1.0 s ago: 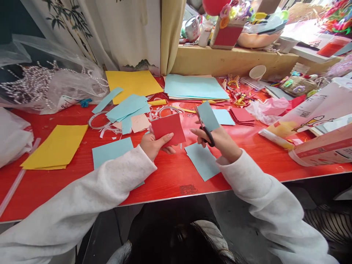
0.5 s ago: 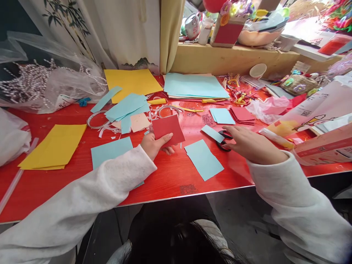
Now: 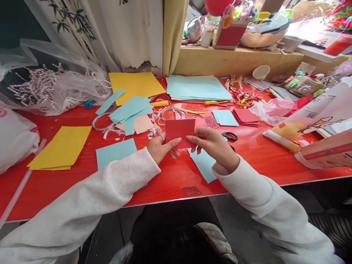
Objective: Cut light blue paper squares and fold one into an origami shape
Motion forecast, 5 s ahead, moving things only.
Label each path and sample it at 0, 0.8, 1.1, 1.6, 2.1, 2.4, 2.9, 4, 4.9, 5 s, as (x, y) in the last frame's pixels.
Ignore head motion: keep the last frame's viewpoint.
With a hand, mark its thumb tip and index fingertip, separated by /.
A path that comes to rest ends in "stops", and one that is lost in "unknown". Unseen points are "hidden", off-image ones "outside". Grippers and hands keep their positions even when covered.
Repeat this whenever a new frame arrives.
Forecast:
red paper card: (180, 133) (180, 133) (183, 129) (176, 130) (177, 131) (181, 136) (189, 154) (183, 143) (184, 137) (185, 138)
light blue paper square: hidden (166, 122) (179, 113) (205, 116) (226, 118) stops
small light blue paper rectangle: (205, 164) (205, 164) (205, 164) (205, 164) (205, 164) (205, 164) (208, 154) (189, 123) (193, 123) (193, 122)
left hand: (182, 139)/(181, 139) (174, 133)/(175, 131) (175, 129)/(176, 131) (177, 138)/(172, 130) (176, 134)/(172, 133) (179, 137)/(175, 135) (186, 146)/(179, 148) (179, 138)/(171, 144) stops
right hand: (187, 137)/(192, 142) (191, 134)/(192, 136) (192, 132)/(189, 134) unknown

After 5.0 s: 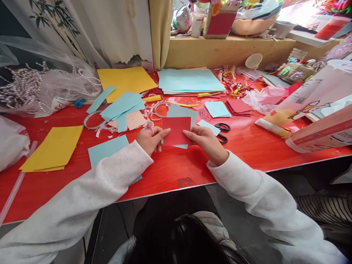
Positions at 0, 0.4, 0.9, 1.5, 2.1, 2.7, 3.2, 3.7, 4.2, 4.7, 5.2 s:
red paper card: (177, 131) (176, 131) (175, 134) (175, 132) (176, 133) (181, 133) (182, 125) (171, 123) (166, 123) stops
black-handled scissors: (220, 132) (220, 132) (220, 132) (220, 132) (220, 132) (220, 132) (220, 132) (220, 132) (220, 132) (216, 137) (213, 126)
small light blue paper rectangle: (181, 114) (182, 114) (179, 117) (176, 114) (176, 114) (186, 116) (196, 112) (189, 113) (186, 116) (181, 114) (184, 117)
left hand: (170, 130)/(164, 138) (170, 130)/(163, 138) (170, 128)/(162, 136) (171, 130)/(162, 138) (171, 131)/(162, 137) (174, 134)/(169, 136) (175, 133)/(172, 128) (173, 134)/(175, 134) (174, 131)/(175, 139) (170, 129)/(171, 137) (172, 131)/(172, 139)
right hand: (184, 131)/(184, 135) (184, 131)/(180, 133) (182, 140)/(176, 127) (185, 132)/(181, 129) (185, 133)/(180, 129) (193, 124)/(194, 129) (196, 121)/(193, 121) (187, 123)/(185, 123) (193, 128)/(190, 126) (216, 137)/(218, 128) (223, 126)/(215, 117)

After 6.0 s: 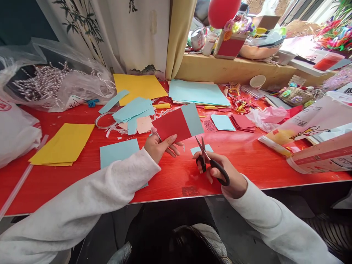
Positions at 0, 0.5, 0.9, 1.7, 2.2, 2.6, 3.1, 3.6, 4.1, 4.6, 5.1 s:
red paper card: (172, 127) (173, 128) (174, 128) (175, 129) (175, 129) (178, 132) stops
black-handled scissors: (208, 160) (204, 158) (202, 156) (200, 155) (200, 153) (200, 153) (199, 151) (198, 149) (198, 148) stops
small light blue paper rectangle: (192, 120) (193, 121) (194, 123) (194, 122) (195, 122) (196, 125) stops
left hand: (178, 135)/(180, 142) (180, 135)/(180, 143) (181, 137)/(182, 146) (181, 138)/(183, 148) (183, 139)/(183, 149) (184, 141)/(183, 149) stops
right hand: (214, 173)/(194, 159) (204, 165)/(193, 158) (200, 163)/(192, 157) (196, 161)/(194, 158) (196, 159)/(193, 156) (195, 157)/(193, 156) (193, 153)/(192, 154) (191, 149)/(190, 153) (192, 146)/(194, 156) stops

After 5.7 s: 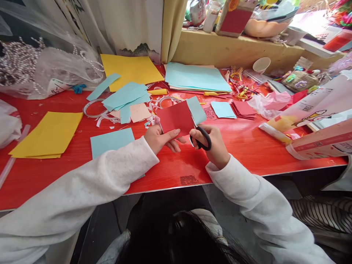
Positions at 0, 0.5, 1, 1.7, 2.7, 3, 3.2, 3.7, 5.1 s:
red paper card: (175, 119) (176, 120) (176, 121) (172, 117) (180, 121) (182, 122) (183, 122) (238, 108) (258, 106)
black-handled scissors: (197, 131) (197, 130) (197, 126) (200, 142) stops
small light blue paper rectangle: (195, 111) (195, 111) hidden hidden (230, 105) (222, 108) (228, 108) stops
light blue paper strip: hidden hidden (198, 107) (190, 141) (190, 141) (190, 141) (190, 141) (190, 141) (200, 120)
left hand: (183, 130)/(182, 138) (184, 130)/(182, 136) (184, 131)/(182, 134) (178, 126)/(179, 136) (177, 127)/(175, 131) (179, 128)/(172, 132) (179, 127)/(170, 133) (183, 131)/(182, 132) unknown
right hand: (189, 130)/(196, 142) (189, 128)/(194, 140) (190, 121)/(194, 133) (201, 143)/(201, 129) (235, 103)/(235, 105) (226, 108)/(231, 107) (225, 106)/(228, 106) (242, 110)/(246, 118) (212, 128)/(205, 124)

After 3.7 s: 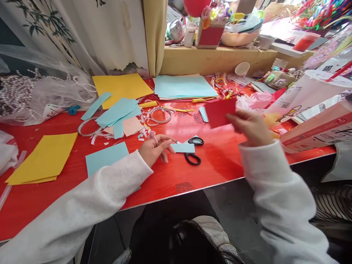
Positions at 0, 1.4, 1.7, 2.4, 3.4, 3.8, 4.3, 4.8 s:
red paper card: (221, 113) (237, 110) (238, 106) (238, 97) (172, 122) (167, 115) (169, 125) (166, 125)
light blue paper strip: (183, 148) (190, 127) (189, 119) hidden hidden hidden hidden hidden
large light blue paper sheet: (107, 158) hidden (141, 143) (181, 131) (177, 134) (179, 117) (179, 111) (178, 113)
right hand: (225, 115)/(230, 121) (200, 134)/(194, 131) (220, 115)/(225, 103) (245, 101)/(243, 101) (193, 114)/(189, 106) (175, 131)/(172, 129) stops

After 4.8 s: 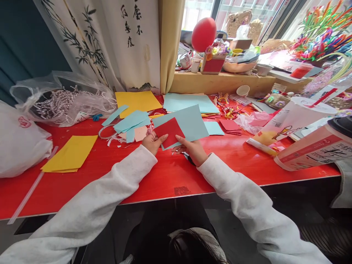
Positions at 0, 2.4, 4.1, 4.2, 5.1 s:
red paper card: (169, 133) (168, 134) (163, 127) (164, 126) (158, 126)
black-handled scissors: (185, 154) (185, 154) (185, 154) (185, 154) (195, 158)
large light blue paper sheet: (181, 125) (183, 127) (174, 118) (174, 119) (170, 116)
left hand: (169, 134)/(167, 131) (170, 134)/(167, 133) (167, 132)/(159, 134) (166, 132)/(160, 135) (163, 130)/(157, 137)

